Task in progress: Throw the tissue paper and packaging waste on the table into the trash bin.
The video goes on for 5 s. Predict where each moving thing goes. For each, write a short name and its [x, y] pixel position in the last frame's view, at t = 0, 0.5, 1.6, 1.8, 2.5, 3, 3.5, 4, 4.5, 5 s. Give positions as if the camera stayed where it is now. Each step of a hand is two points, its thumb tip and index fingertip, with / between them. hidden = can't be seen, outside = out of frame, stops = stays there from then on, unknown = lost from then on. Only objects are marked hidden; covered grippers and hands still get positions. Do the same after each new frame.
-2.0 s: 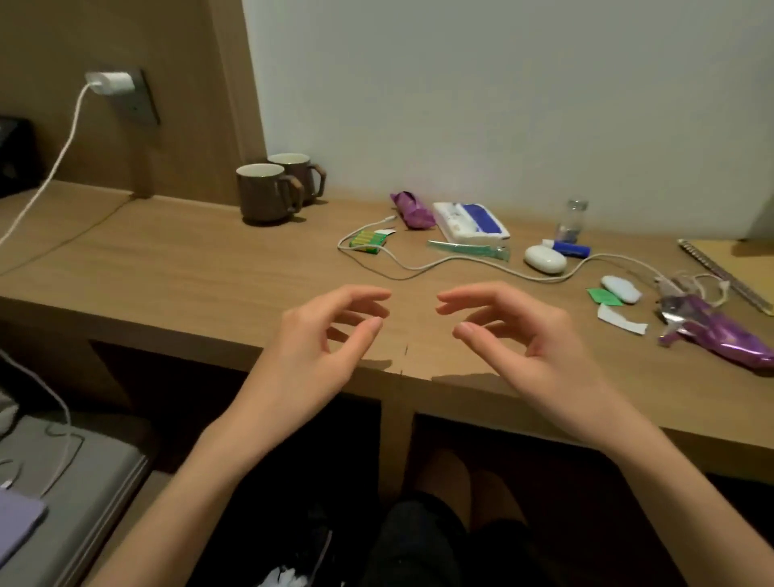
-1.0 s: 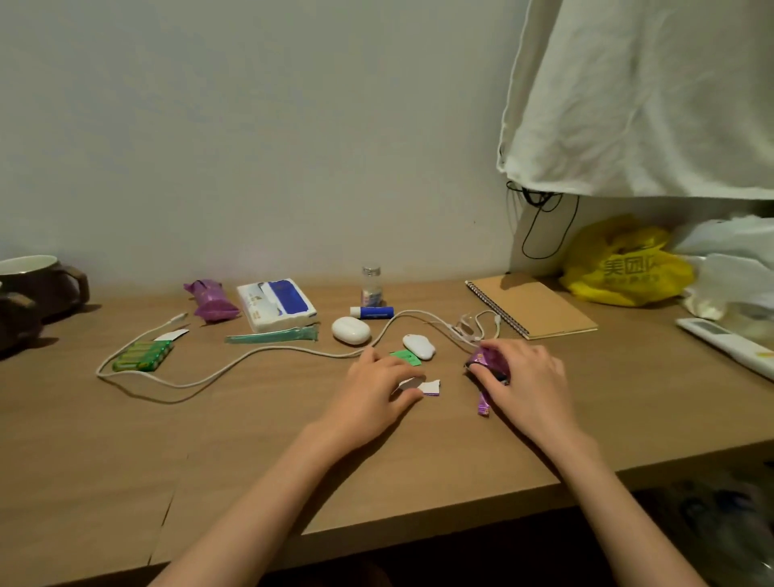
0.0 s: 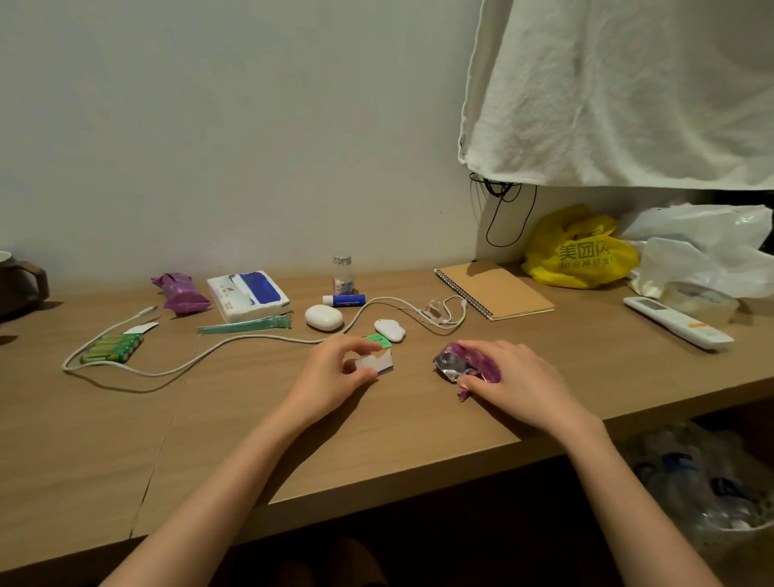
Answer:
torn purple foil wrapper: [467, 364] [376, 356] outside outside outside stops
white paper scrap with purple edge: [374, 362] [240, 371] outside outside hidden hidden hidden hidden hidden hidden
small green sachet: [379, 341] [379, 341] [379, 341] [379, 341] [379, 341] [379, 341] [379, 341] [380, 343] [359, 357] [359, 354]
left hand: [377, 365]/[384, 338] [244, 378]/[251, 344] outside outside outside outside/[13, 482] [252, 341]/[262, 318] [388, 342]/[386, 325] [372, 343]/[372, 333] [371, 349]/[367, 326]
right hand: [456, 375]/[456, 333] [352, 374]/[350, 321] outside outside outside [134, 498]/[100, 452] [397, 326]/[386, 302] [443, 317]/[435, 303] [436, 318]/[429, 319] [426, 319]/[421, 307]

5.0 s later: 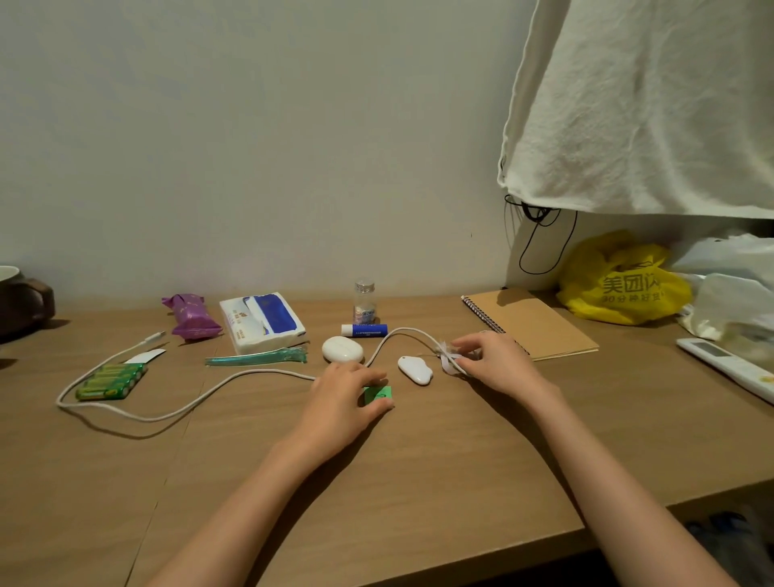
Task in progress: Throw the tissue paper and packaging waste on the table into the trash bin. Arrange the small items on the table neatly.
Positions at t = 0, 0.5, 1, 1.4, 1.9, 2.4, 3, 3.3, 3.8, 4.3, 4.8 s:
small green sachet: [379, 393] [374, 392] [352, 360] [201, 435] outside outside outside outside outside hidden hidden
translucent wrapper strip: [450, 358] [465, 321] [428, 306] [258, 394] outside outside outside hidden hidden hidden hidden
left hand: [395, 394]/[391, 365] [393, 397]/[394, 361] [359, 363]/[355, 336] [178, 462]/[187, 418] outside outside outside outside outside [144, 433]/[160, 396] [273, 351]/[266, 321]
right hand: [455, 357]/[449, 343] [483, 324]/[479, 318] [453, 319]/[444, 314] [298, 404]/[282, 397] outside outside outside outside outside [280, 427]/[255, 399] [402, 350]/[393, 330]

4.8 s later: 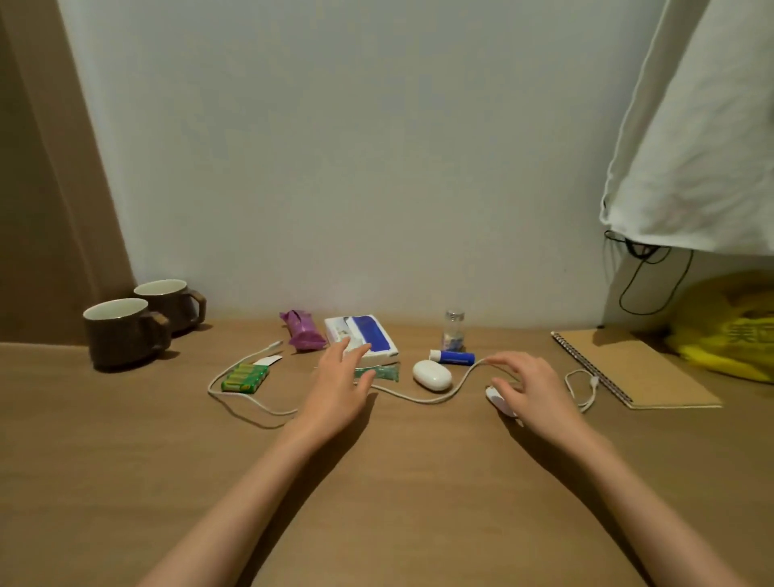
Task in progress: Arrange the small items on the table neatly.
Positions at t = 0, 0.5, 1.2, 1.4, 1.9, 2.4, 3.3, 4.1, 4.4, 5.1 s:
white and blue tissue pack: [362, 338] [368, 337] [388, 338] [392, 333] stops
small clear bottle: [453, 330] [453, 330] [442, 328] [447, 323] [443, 312] [440, 308] stops
white oval earbud case: [432, 375] [432, 375] [432, 375] [432, 375] [432, 375] [432, 375] [447, 325] [446, 334] stops
left hand: [373, 367]/[368, 340] [369, 347]/[371, 334] [385, 352]/[391, 329] [398, 338]/[403, 321] stops
right hand: [493, 380]/[483, 359] [453, 340]/[476, 314] [434, 328]/[444, 309] [437, 322]/[449, 304] [436, 314]/[448, 294] [432, 301]/[443, 292] [438, 332]/[445, 311] [439, 338]/[439, 320] [448, 345]/[442, 322] [447, 357]/[443, 347]

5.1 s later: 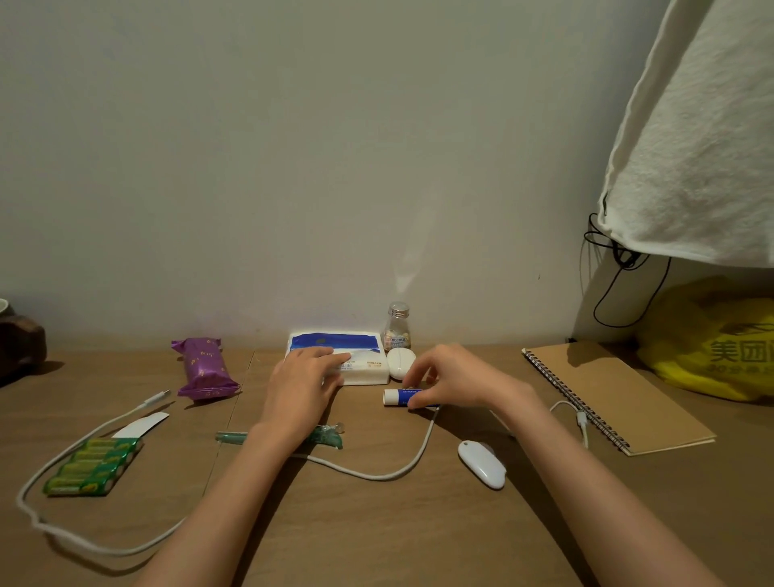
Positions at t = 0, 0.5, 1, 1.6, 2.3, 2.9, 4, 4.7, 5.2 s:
blue tube with white cap: [409, 397] [438, 354] [421, 355] stops
flat white cloud-shaped gadget: [481, 464] [481, 464] [481, 464] [481, 464] [481, 458] [448, 372] [431, 351] stops
purple snack packet: [204, 368] [204, 368] [204, 368] [204, 368] [204, 368] [204, 368] [204, 368] [204, 368] [188, 361]
green battery pack: [93, 466] [93, 466] [93, 466] [93, 466] [93, 466] [93, 466] [93, 466] [93, 466] [112, 460]
left hand: [342, 373]/[349, 346] [342, 373]/[349, 347] [342, 371]/[349, 345] [342, 372]/[348, 345] [335, 371]/[337, 347] [328, 371]/[332, 349] [327, 370]/[333, 347] [206, 369]/[211, 350] [126, 468]/[115, 411]
right hand: [406, 399]/[401, 383] [430, 353]/[438, 353] [417, 347]/[424, 363] [432, 353]/[433, 344] [466, 473]/[458, 420] [441, 385]/[438, 355] [440, 355]/[434, 340] [347, 339]/[337, 317] [164, 387]/[169, 357]

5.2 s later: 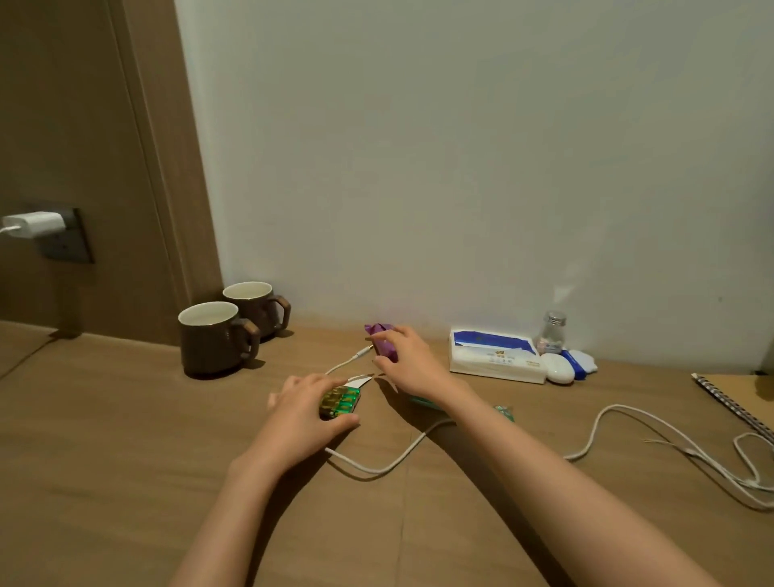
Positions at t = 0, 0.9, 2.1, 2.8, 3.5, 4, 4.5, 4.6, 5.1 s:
flat white cloud-shaped gadget: [584, 361] [584, 361] [584, 361] [587, 363] [601, 355] [553, 280] [420, 327] [411, 328] [405, 332]
purple snack packet: [383, 340] [424, 337] [437, 351] stops
green battery pack: [340, 402] [340, 406] [412, 341] [399, 346] [395, 355] [405, 347] stops
left hand: [361, 406]/[349, 366] [359, 412]/[349, 367] [432, 349]/[411, 326] [413, 347]/[385, 346] [408, 366]/[389, 343] [408, 350]/[401, 339] [401, 342]/[395, 329] stops
right hand: [373, 356]/[372, 335] [411, 354]/[415, 342] [610, 358]/[599, 341] [589, 368]/[576, 348] [608, 355]/[598, 350] [563, 288]/[552, 273] [427, 327]/[418, 315] [420, 328]/[411, 317] [412, 329]/[407, 321]

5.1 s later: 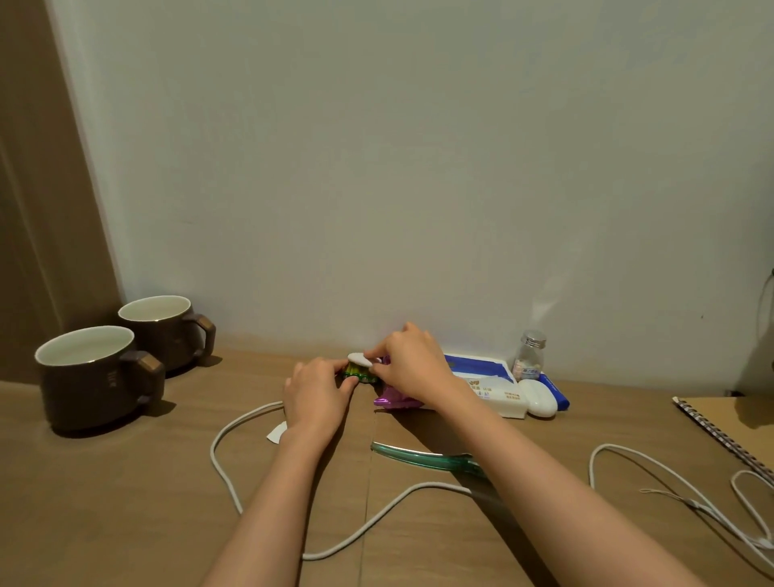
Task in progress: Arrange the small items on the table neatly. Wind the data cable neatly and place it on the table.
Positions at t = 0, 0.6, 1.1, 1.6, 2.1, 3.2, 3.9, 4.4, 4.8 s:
white data cable: [435, 484] [435, 484] [435, 484] [435, 484] [438, 502] [393, 553] [411, 583] [456, 570] [526, 489]
left hand: [354, 369]/[354, 354] [354, 369]/[351, 354] [382, 340]/[379, 314] [604, 421]/[603, 385] [699, 476]/[694, 461] [538, 449]/[554, 451] [548, 460]/[567, 469] [580, 516]/[589, 489] [538, 503]/[546, 529]
right hand: [369, 355]/[364, 343] [371, 347]/[370, 342] [562, 370]/[549, 351] [701, 510]/[713, 511] [749, 482]/[736, 489] [593, 362]/[561, 385] [573, 411]/[531, 407] [611, 387]/[583, 388] [615, 392]/[597, 396]

